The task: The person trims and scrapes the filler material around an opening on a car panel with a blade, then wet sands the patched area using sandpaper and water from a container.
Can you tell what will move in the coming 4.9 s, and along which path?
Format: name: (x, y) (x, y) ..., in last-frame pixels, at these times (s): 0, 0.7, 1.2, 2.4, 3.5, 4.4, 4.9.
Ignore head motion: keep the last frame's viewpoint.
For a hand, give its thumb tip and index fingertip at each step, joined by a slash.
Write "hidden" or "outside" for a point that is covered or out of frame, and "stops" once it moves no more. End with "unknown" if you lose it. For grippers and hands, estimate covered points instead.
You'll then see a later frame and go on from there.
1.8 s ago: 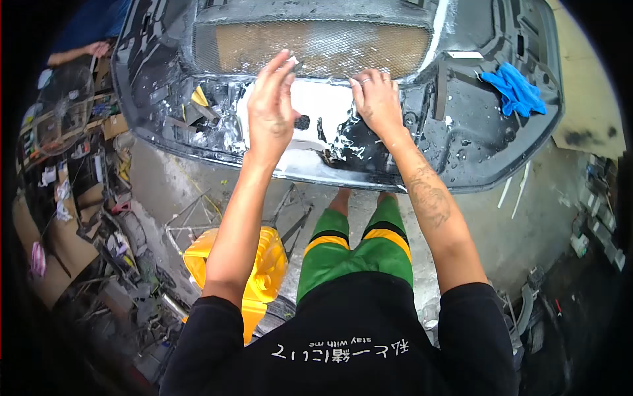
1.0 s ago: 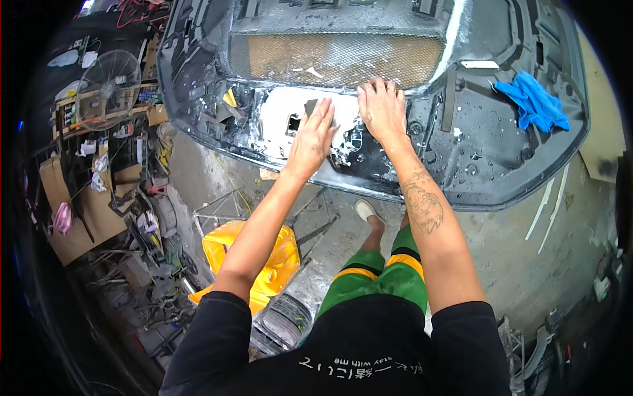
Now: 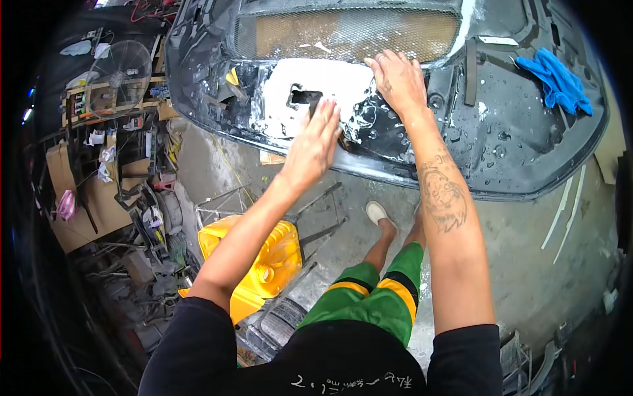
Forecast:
grey sandpaper wrapped around a yellow sanding block: (315, 107) (321, 72) (315, 104) hidden (278, 147) (293, 254) (305, 207)
left hand: (337, 125)/(337, 103) (347, 91)/(345, 68) (334, 116)/(333, 94) (253, 230)/(259, 225) (268, 142)/(275, 134) (288, 245)/(292, 242) (298, 210)/(304, 204)
right hand: (368, 60)/(377, 60) (367, 61)/(375, 61) (367, 58)/(376, 58) (316, 184)/(324, 141) (316, 167)/(300, 138) (296, 187)/(281, 152) (316, 207)/(321, 199)

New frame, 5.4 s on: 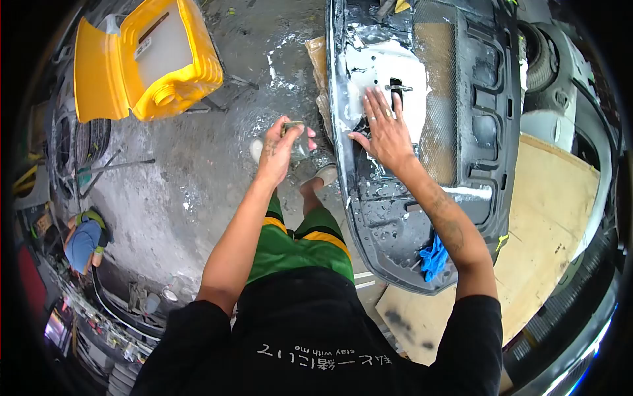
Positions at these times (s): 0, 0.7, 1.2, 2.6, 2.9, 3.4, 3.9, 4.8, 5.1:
grey sandpaper wrapped around a yellow sanding block: (295, 133) (256, 122) (331, 103) (378, 103) (375, 91) stops
left hand: (301, 124)/(301, 123) (264, 115)/(264, 119) (344, 100)/(340, 94) (373, 111)/(371, 93) (371, 106)/(369, 89) (371, 100)/(370, 81) (373, 103)/(370, 83) (370, 105)/(366, 90) (370, 106)/(366, 90)
right hand: (351, 131)/(366, 94) (316, 110)/(349, 84) (401, 73)/(408, 64) (389, 71)/(391, 82) (390, 72)/(393, 85) (392, 70)/(395, 86) stops

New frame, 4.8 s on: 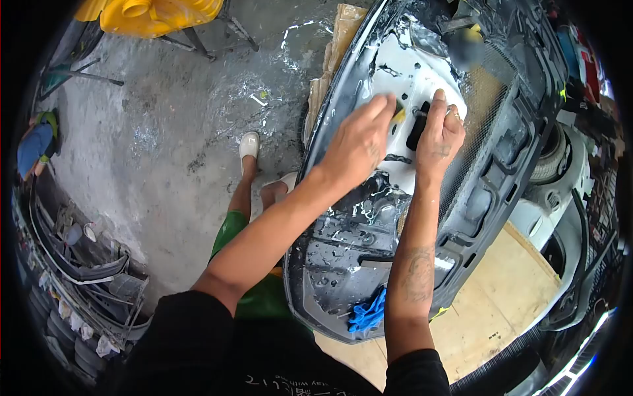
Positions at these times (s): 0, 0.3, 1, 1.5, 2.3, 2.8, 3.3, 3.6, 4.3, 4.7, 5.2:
grey sandpaper wrapped around a yellow sanding block: (398, 113) (398, 113) (398, 115) (398, 114) (389, 127) (389, 123) (389, 122) (390, 114) (389, 125) (386, 141) (386, 136)
left hand: (384, 125)/(389, 102) (384, 125)/(390, 101) (382, 126)/(395, 97) (382, 126)/(395, 97) (373, 149)/(380, 110) (370, 137)/(380, 106) (369, 148)/(375, 118) (373, 136)/(378, 109) (376, 132)/(381, 105) (376, 152)/(382, 129) (376, 148)/(390, 124)

